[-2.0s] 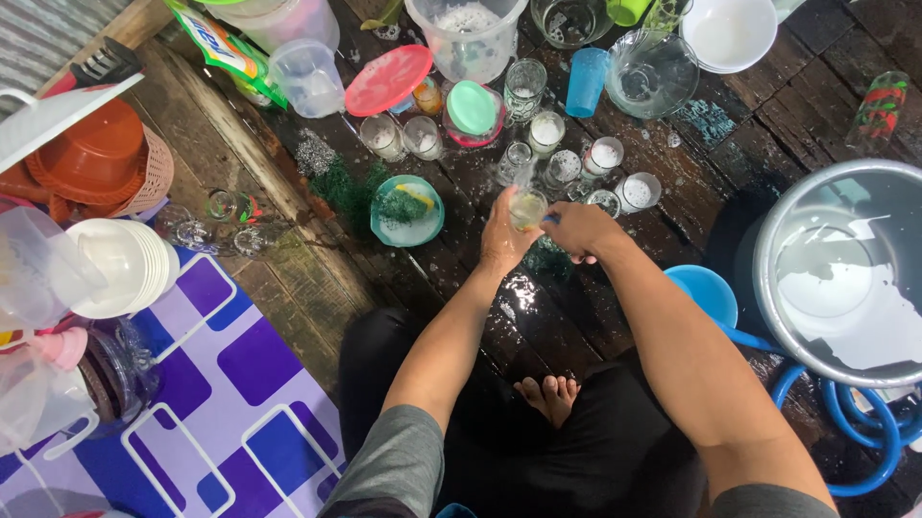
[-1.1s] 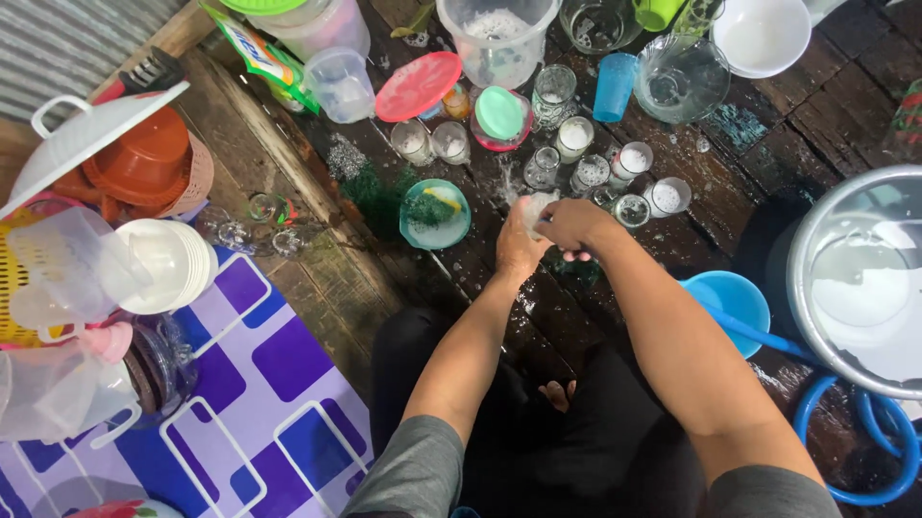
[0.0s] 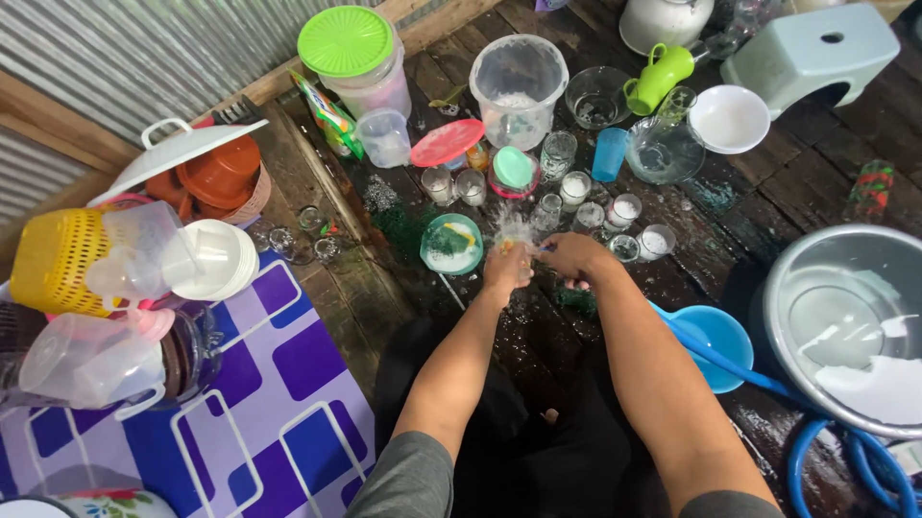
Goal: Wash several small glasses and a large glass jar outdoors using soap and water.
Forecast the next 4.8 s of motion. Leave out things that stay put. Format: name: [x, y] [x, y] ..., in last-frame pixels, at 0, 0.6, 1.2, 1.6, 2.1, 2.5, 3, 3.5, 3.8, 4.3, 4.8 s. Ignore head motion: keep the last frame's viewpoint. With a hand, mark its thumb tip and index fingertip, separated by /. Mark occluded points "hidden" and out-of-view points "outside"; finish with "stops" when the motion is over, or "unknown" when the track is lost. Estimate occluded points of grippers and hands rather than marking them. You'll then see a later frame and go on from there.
blue water hose: [732, 368] [736, 383] [731, 381] [742, 386] [731, 385] [742, 384] [741, 378] [734, 374] [736, 371] [734, 357] [733, 372]
small glass with orange print: [510, 248] [480, 252] [459, 246] [431, 248] [281, 298] [283, 274] [298, 278] stops
small glass with red and green print: [588, 219] [588, 219] [588, 219] [588, 219] [588, 219] [588, 219] [588, 219] [574, 223] [562, 228] [550, 261] [539, 251]
left hand: [524, 246]/[524, 248] [489, 264]/[465, 235] [474, 253]/[447, 228] [448, 256]/[422, 235] [302, 287]/[260, 296] [302, 273]/[256, 269] [368, 255]/[356, 250] [572, 244]/[569, 226] [565, 239]/[560, 237] [537, 239]/[539, 242] [529, 223]/[539, 230]
right hand: [534, 255]/[539, 249] [541, 244]/[540, 241] [554, 234]/[566, 215] [556, 232]/[565, 220] [559, 225]/[570, 210] [566, 228]/[582, 212] [583, 230]/[592, 221] [585, 239]/[590, 228] [581, 238]/[585, 229] [569, 258]/[568, 250] [560, 266]/[562, 255]

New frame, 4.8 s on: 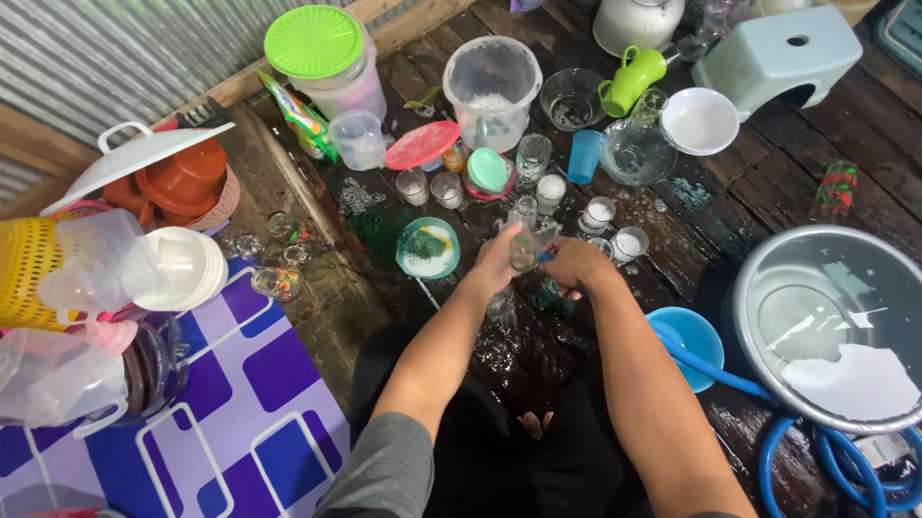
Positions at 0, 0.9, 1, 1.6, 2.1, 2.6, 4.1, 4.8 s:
blue water hose: [709, 371] [700, 366] [700, 365] [693, 355] [693, 354] [691, 355] [690, 353] [704, 362]
small glass with red and green print: [523, 252] [510, 254] [510, 253] [508, 251] [501, 274] [509, 263] [513, 256] [501, 256]
left hand: [513, 224]/[523, 231] [527, 273]/[504, 235] [527, 272]/[505, 237] [517, 263]/[502, 234] [499, 241]/[504, 248] [528, 271]/[518, 247] [524, 282]/[509, 243] [503, 233]/[503, 237]
right hand: [543, 268]/[545, 256] [522, 261]/[526, 248] [517, 263]/[519, 252] [517, 276]/[515, 263] [514, 275]/[517, 263] [517, 277]/[519, 264] [524, 271]/[526, 258] [535, 234]/[544, 218]

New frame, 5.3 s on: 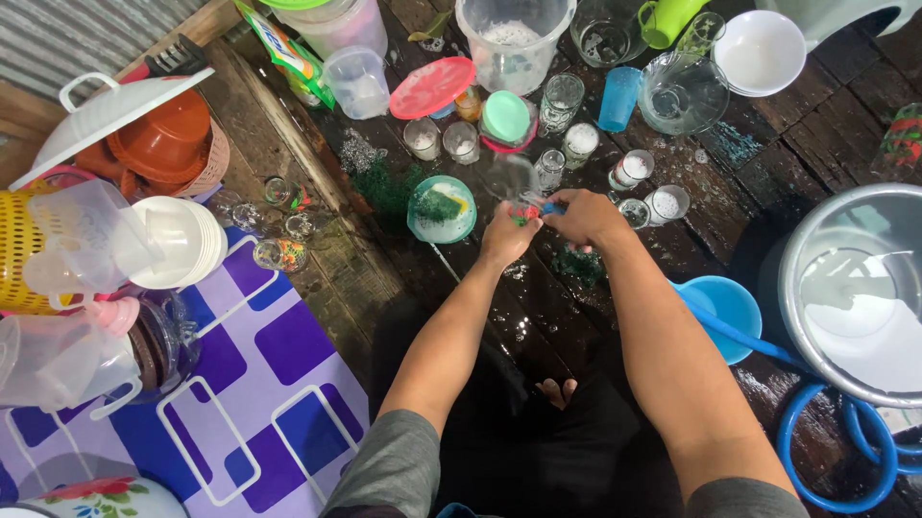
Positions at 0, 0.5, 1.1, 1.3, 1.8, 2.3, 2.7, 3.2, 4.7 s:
blue water hose: [740, 338] [736, 346] [737, 348] [741, 349] [749, 356] [760, 371] [769, 369] [760, 354] [745, 356]
small glass with red and green print: [524, 214] [514, 227] [368, 235] [300, 255] [287, 262] [286, 243] [306, 278] stops
small clear glass: [547, 170] [547, 170] [547, 170] [547, 170] [547, 170] [547, 170] [547, 170] [540, 186] [534, 234]
left hand: [541, 219]/[518, 211] [529, 239]/[493, 209] [390, 247]/[352, 226] [331, 259]/[281, 248] [320, 266]/[261, 258] [329, 263]/[268, 248] [537, 211]/[518, 187] [553, 188]/[528, 177] [507, 225]/[530, 225]
right hand: [546, 220]/[550, 205] [541, 220]/[545, 202] [544, 218]/[545, 203] [547, 219]/[546, 204] [566, 221]/[560, 204] [588, 224]/[588, 206] [601, 226]/[602, 205] [588, 235]/[583, 213] [555, 270]/[556, 252]

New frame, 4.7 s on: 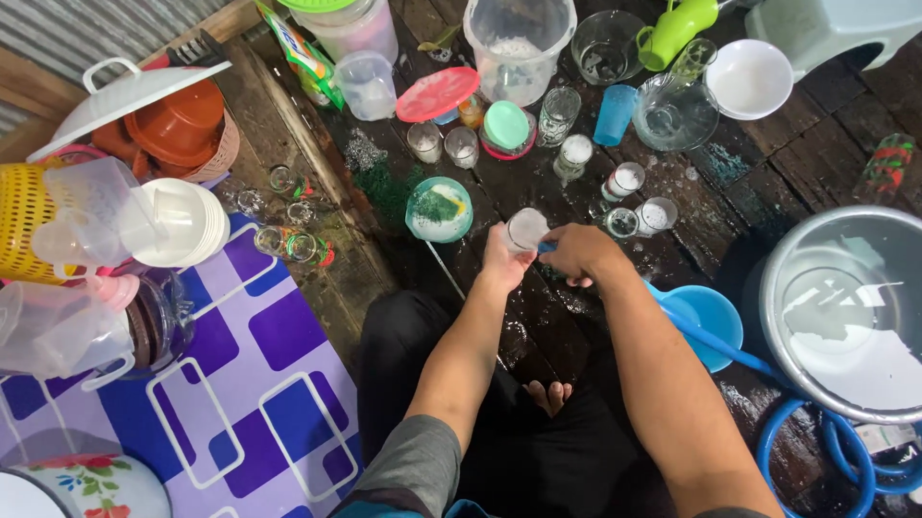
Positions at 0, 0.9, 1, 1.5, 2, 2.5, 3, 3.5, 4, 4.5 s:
blue water hose: [717, 347] [546, 241] [541, 243] [713, 352] [710, 348] [712, 352] [716, 354] [721, 353] [710, 346] [717, 356]
small clear glass: [524, 230] [527, 245] [523, 240] [517, 238] [521, 241] [515, 232] [527, 214] [519, 217] [523, 233] [493, 206]
left hand: [500, 221]/[522, 222] [538, 242]/[531, 209] [532, 233]/[523, 205] [503, 211]/[524, 218] [502, 214]/[521, 220] [512, 210]/[508, 204] [542, 222]/[521, 197] [535, 214]/[509, 197] [506, 212]/[524, 220] [505, 207]/[471, 183]
right hand: [541, 259]/[544, 244] [533, 254]/[538, 237] [531, 255]/[536, 238] [531, 254]/[532, 237] [532, 251]/[533, 235] [533, 253]/[537, 236] [534, 251]/[538, 234] [541, 248]/[545, 230] [539, 249]/[539, 229] [533, 237]/[538, 216]

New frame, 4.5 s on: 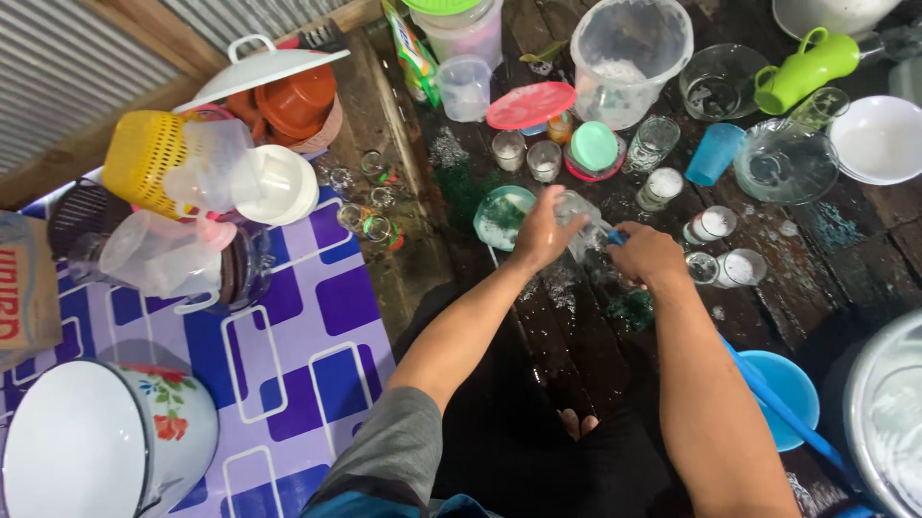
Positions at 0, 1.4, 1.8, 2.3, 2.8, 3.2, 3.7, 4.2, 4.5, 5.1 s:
blue water hose: [785, 411] [822, 464] [824, 464] [817, 445] [775, 406] [778, 417] [791, 428] [782, 414] [782, 413] [786, 425]
small clear glass: [572, 211] [350, 261] [351, 256] stops
clear drinking glass: [543, 161] [543, 161] [543, 161] [543, 161] [556, 183] [583, 233] [580, 249] [585, 246] [588, 242] [598, 239]
left hand: [583, 214]/[554, 186] [370, 260]/[335, 251] [372, 254]/[329, 238] [537, 201]/[528, 184] [560, 194]/[557, 190] [591, 250]/[584, 242] [573, 226]/[578, 229] [579, 224]/[590, 235] [587, 227]/[597, 243] [601, 264]/[590, 220]
right hand: [607, 249]/[615, 230] [633, 252]/[633, 238] [642, 256]/[643, 244] [649, 248]/[661, 236] [601, 250]/[613, 236] [601, 260]/[611, 248] [600, 268]/[609, 259] [593, 277]/[601, 265] [604, 272]/[612, 262] [621, 259]/[629, 251]

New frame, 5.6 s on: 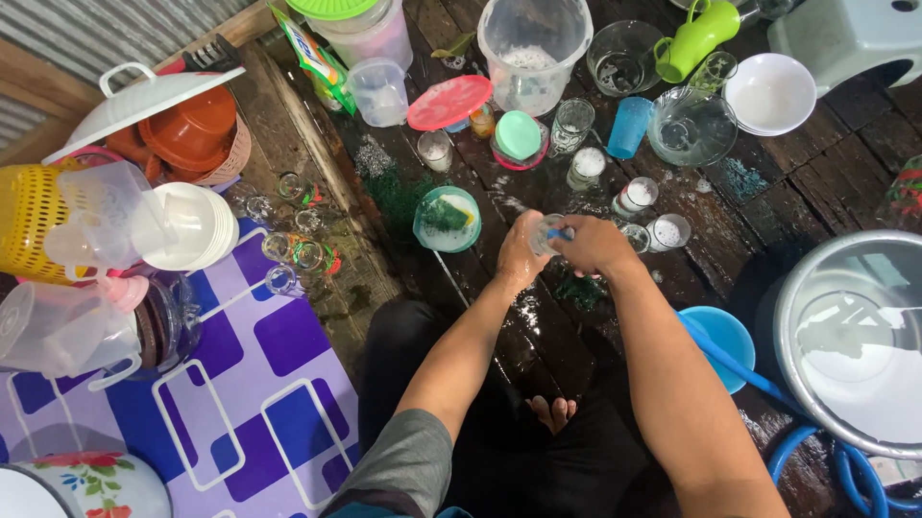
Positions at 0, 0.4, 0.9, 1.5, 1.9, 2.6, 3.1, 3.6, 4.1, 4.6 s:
clear drinking glass: [546, 235] [548, 228] [541, 224] [537, 240] [544, 227] [536, 233] [488, 223] [353, 281] [310, 306] [319, 305]
left hand: [554, 250]/[536, 213] [556, 252]/[531, 207] [556, 244]/[526, 199] [543, 222]/[547, 230] [555, 250]/[539, 208] [552, 226]/[549, 228] [491, 248]/[482, 201] [357, 306]/[343, 263] [317, 301]/[321, 279] [384, 242]/[375, 223]
right hand: [551, 241]/[557, 227] [568, 240]/[574, 232] [550, 254]/[551, 243] [555, 251]/[559, 238] [569, 246]/[573, 239] [557, 245]/[558, 231] [555, 242]/[558, 230] [559, 236]/[563, 223] [562, 236]/[565, 224] [564, 232]/[570, 220]

